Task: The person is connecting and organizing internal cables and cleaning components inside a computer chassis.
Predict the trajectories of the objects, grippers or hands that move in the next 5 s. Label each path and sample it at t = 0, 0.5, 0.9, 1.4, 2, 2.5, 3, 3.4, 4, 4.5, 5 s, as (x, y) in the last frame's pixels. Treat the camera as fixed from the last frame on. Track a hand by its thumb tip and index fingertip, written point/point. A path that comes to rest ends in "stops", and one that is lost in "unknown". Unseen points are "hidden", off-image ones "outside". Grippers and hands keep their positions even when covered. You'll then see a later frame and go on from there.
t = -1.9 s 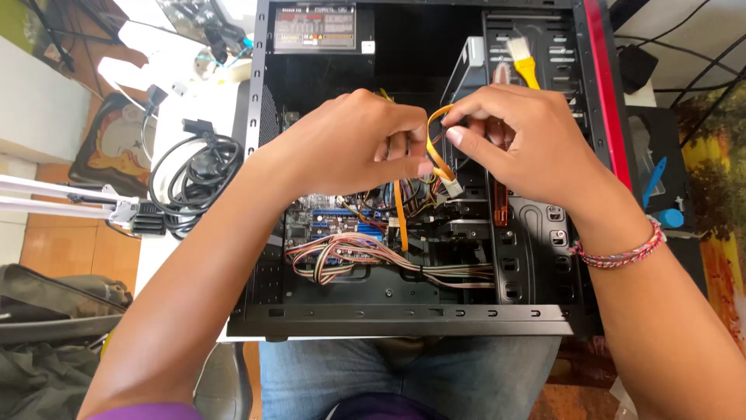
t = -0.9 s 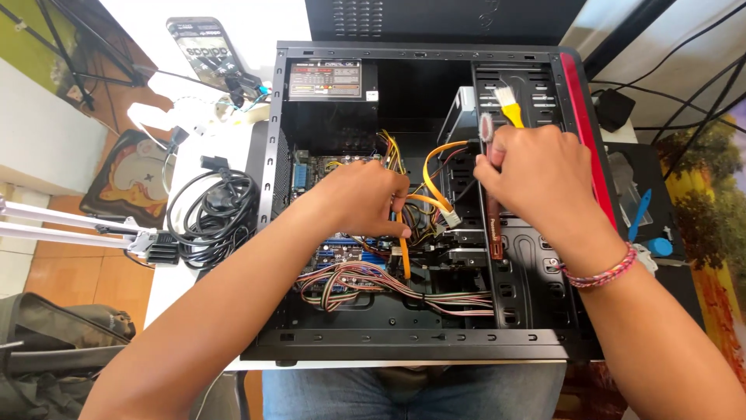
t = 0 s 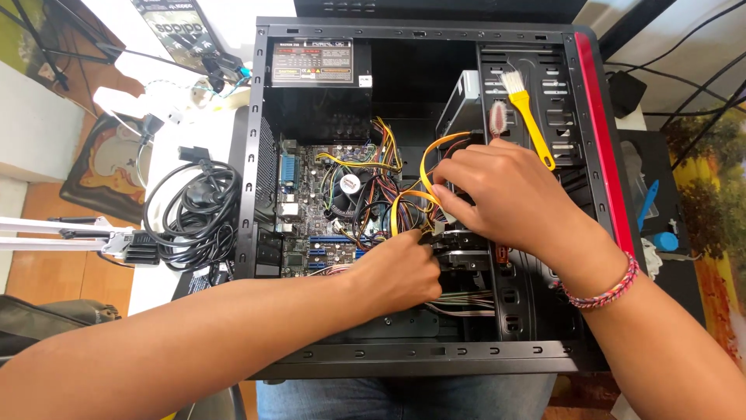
left hand: (419, 287)/(406, 285) (420, 283)/(408, 289) (420, 287)/(409, 290) (423, 288)/(409, 289) (422, 285)/(408, 287) (408, 272)/(412, 264) (448, 174)/(403, 187) (436, 185)/(414, 181) (468, 142)/(472, 125) (472, 136)/(469, 122) (473, 136)/(467, 123)
right hand: (437, 193)/(444, 179) (442, 191)/(450, 175) (443, 184)/(452, 170) (445, 181)/(455, 169) (443, 183)/(449, 171) (448, 175)/(451, 162) (506, 135)/(481, 107) (509, 124)/(494, 113) (501, 129)/(502, 113) (500, 128)/(501, 109) (495, 133)/(496, 111)

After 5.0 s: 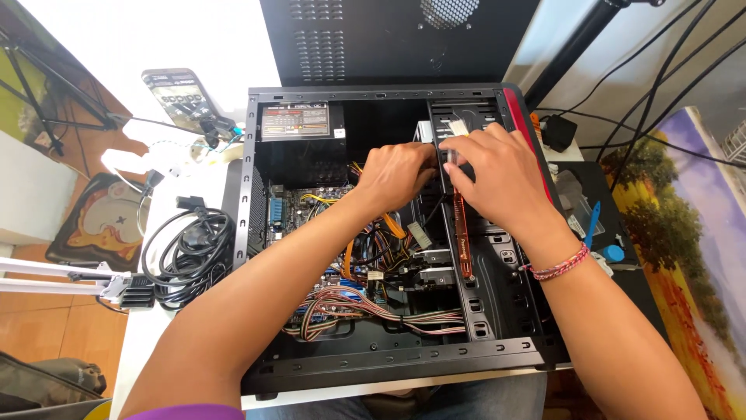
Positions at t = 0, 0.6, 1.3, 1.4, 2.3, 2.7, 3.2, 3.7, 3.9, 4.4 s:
orange SATA cable: (393, 225) (391, 226) (396, 216) (392, 201) (393, 208) (387, 179) (417, 181) (422, 212) (420, 213) (414, 213)
red toothbrush: (459, 213) (459, 213) (459, 213) (459, 213) (459, 213) (459, 213) (459, 213) (457, 221) (459, 211) (453, 170)
left hand: (434, 173)/(428, 163) (431, 171)/(425, 163) (408, 126)/(397, 113) (401, 117)/(389, 105) (354, 285)/(349, 261) (409, 225)/(398, 227) (402, 215)/(413, 213) (411, 199)/(421, 191) (410, 197)/(417, 187) (406, 181)/(408, 172)
right hand: (447, 168)/(446, 151) (448, 169)/(444, 152) (409, 192)/(424, 184) (395, 222)/(407, 199) (396, 190)/(390, 157) (400, 192)/(394, 171) (451, 173)/(479, 178) (446, 194)/(464, 184) (451, 198)/(457, 186) (444, 170)/(450, 165)

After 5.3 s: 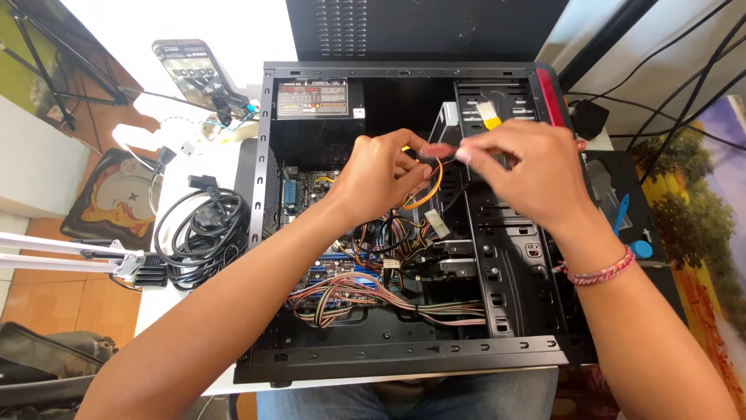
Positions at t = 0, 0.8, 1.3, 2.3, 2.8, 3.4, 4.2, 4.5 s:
red toothbrush: (487, 150) (483, 165) (486, 165) (488, 158) (493, 162) (497, 154) (490, 161) (481, 165)
left hand: (427, 171)/(427, 157) (429, 175)/(420, 157) (427, 174)/(422, 157) (426, 177)/(422, 158) (423, 176)/(423, 157) (421, 174)/(426, 158) (423, 184)/(418, 164) (427, 187)/(422, 169)
right hand: (461, 155)/(468, 144) (458, 165)/(461, 155) (454, 171)/(459, 160) (459, 166)/(464, 153) (463, 170)/(468, 153) (467, 161)/(472, 145) (455, 172)/(463, 162) (445, 180)/(453, 169)

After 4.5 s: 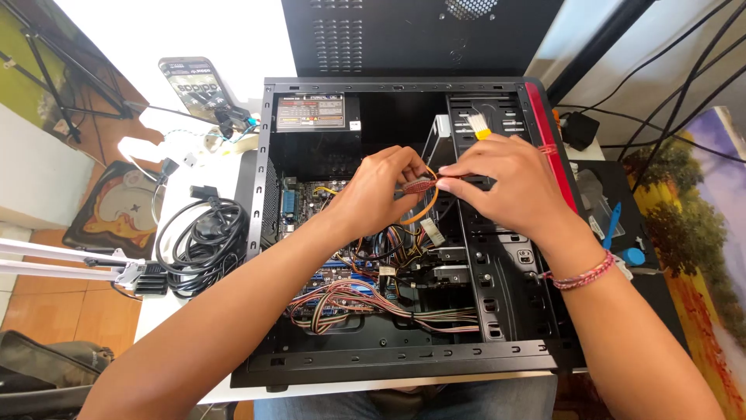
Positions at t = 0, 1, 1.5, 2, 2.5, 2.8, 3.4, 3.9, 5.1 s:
orange SATA cable: (429, 207) (430, 207) (432, 209) (435, 207) (434, 206) (434, 209) (444, 203) stops
red toothbrush: (474, 171) (478, 172) (487, 167) (488, 167) (491, 164) (481, 176) (487, 159) stops
left hand: (423, 194)/(419, 176) (421, 196)/(417, 176) (425, 192)/(418, 176) (421, 194)/(422, 175) (415, 189)/(427, 154) (410, 186)/(432, 151) (422, 182)/(433, 146) (413, 178)/(427, 144) (413, 180)/(433, 164)
right hand: (441, 187)/(448, 176) (448, 185)/(454, 173) (454, 179)/(459, 166) (456, 179)/(460, 165) (460, 175)/(465, 164) (452, 184)/(456, 171) (458, 171)/(463, 153) (462, 181)/(465, 162) (460, 178)/(464, 166)

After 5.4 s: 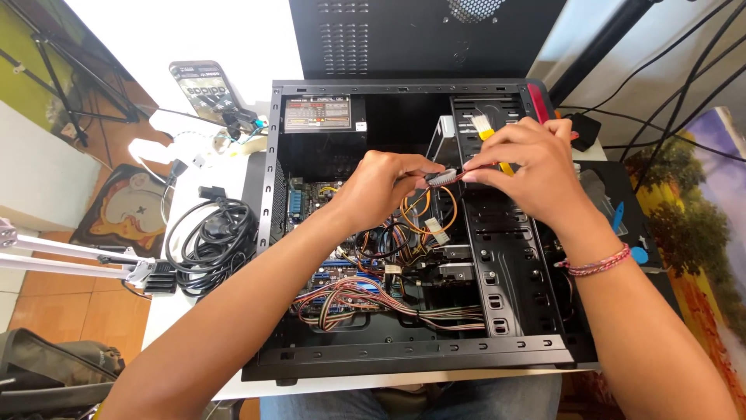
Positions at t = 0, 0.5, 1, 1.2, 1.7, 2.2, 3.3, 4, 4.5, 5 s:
orange SATA cable: (451, 208) (449, 208) (451, 205) (450, 206) (449, 206) (448, 208) (433, 213) stops
red toothbrush: (493, 163) (492, 159) (490, 163) (490, 165) (494, 161) (492, 164) (490, 164) (482, 171) (482, 174) (490, 167)
left hand: (421, 183)/(439, 167) (416, 183)/(438, 164) (415, 180)/(431, 147) (417, 179)/(433, 146) (415, 181)/(433, 146) (418, 179)/(433, 152) (419, 190)/(441, 151) (416, 190)/(442, 153) (417, 193)/(439, 154) (417, 199)/(437, 155)
right hand: (466, 180)/(470, 170) (462, 174)/(470, 163) (462, 180)/(468, 166) (460, 184)/(466, 170) (463, 178)/(472, 164) (463, 181)/(469, 165) (462, 175)/(471, 168) (454, 184)/(462, 177) (451, 188)/(461, 181) (461, 180)/(473, 174)

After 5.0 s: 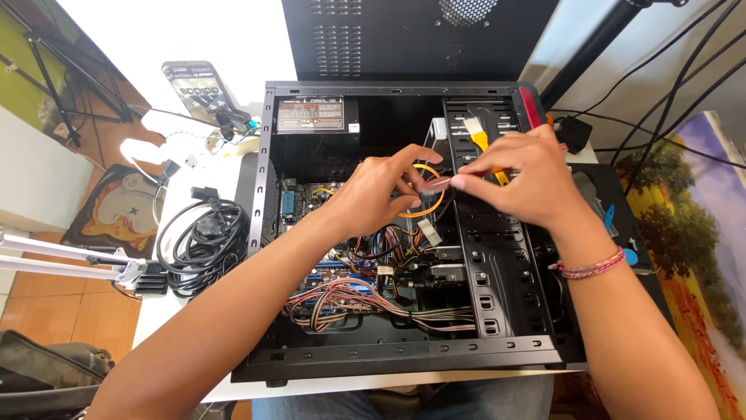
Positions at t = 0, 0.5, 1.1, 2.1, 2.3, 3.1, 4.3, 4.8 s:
left hand: (413, 202)/(434, 158) (413, 198)/(433, 158) (416, 196)/(433, 156) (411, 193)/(433, 151) (407, 194)/(430, 152) (413, 192)/(428, 158) (419, 183)/(433, 174) (417, 180)/(432, 170)
right hand: (457, 183)/(468, 178) (459, 185)/(470, 174) (462, 185)/(472, 171) (454, 188)/(466, 176) (447, 196)/(459, 185) (454, 198)/(462, 178) (462, 191)/(470, 172) (462, 186)/(471, 168)

